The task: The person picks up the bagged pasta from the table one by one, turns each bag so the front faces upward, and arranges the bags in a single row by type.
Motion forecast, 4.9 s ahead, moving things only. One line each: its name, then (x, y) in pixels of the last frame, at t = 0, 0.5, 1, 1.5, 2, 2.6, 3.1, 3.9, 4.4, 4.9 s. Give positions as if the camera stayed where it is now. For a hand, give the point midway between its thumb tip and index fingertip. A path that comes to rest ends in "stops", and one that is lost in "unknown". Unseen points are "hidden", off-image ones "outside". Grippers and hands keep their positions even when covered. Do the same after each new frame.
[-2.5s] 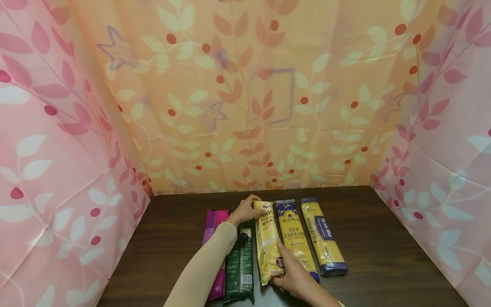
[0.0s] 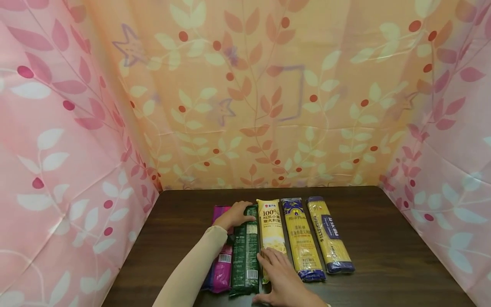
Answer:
green and red pasta bag: (245, 250) (245, 250) (244, 250) (244, 248) (246, 242) (252, 236) (255, 232) stops
left hand: (253, 212) (253, 214) (250, 214) (250, 211) (251, 201) (251, 196) (249, 192) (244, 186) stops
right hand: (252, 278) (249, 281) (248, 279) (246, 275) (246, 266) (253, 260) (257, 254) (261, 246) stops

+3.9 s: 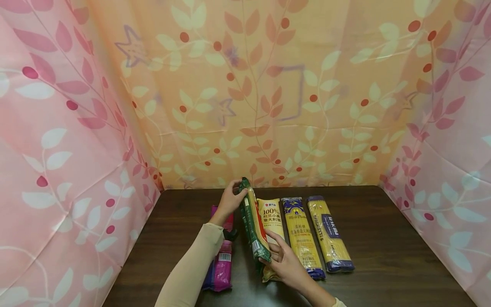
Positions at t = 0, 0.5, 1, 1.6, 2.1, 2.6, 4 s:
green and red pasta bag: (255, 224) (256, 224) (255, 227) (253, 229) (250, 234) (246, 237) (243, 239)
left hand: (244, 186) (244, 185) (242, 187) (241, 191) (242, 195) (242, 199) (242, 205)
right hand: (261, 245) (262, 248) (262, 247) (259, 249) (252, 253) (248, 256) (241, 262)

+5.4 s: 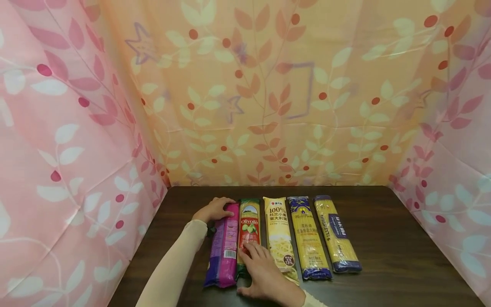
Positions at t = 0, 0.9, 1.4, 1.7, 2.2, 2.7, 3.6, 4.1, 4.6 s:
magenta and purple pasta bag: (224, 243) (224, 243) (224, 243) (224, 243) (223, 244) (222, 245) (223, 238) (225, 234) (228, 233)
left hand: (233, 210) (230, 211) (229, 211) (228, 211) (227, 212) (226, 209) (226, 198) (224, 193) (225, 192)
right hand: (234, 271) (226, 272) (226, 270) (226, 270) (225, 269) (224, 270) (221, 260) (229, 251) (225, 258)

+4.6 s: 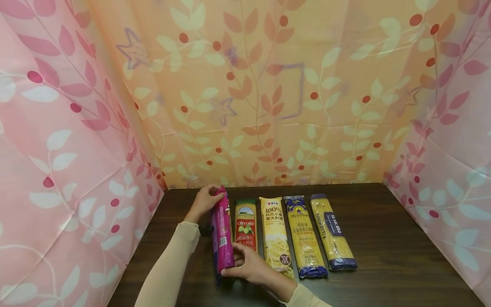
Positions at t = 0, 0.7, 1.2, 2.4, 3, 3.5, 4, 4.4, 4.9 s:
magenta and purple pasta bag: (222, 234) (225, 227) (231, 225) (237, 230) (238, 232) (237, 234) (231, 235) (224, 237) (220, 236)
right hand: (221, 259) (225, 249) (232, 244) (236, 249) (242, 250) (242, 253) (235, 254) (228, 256) (221, 253)

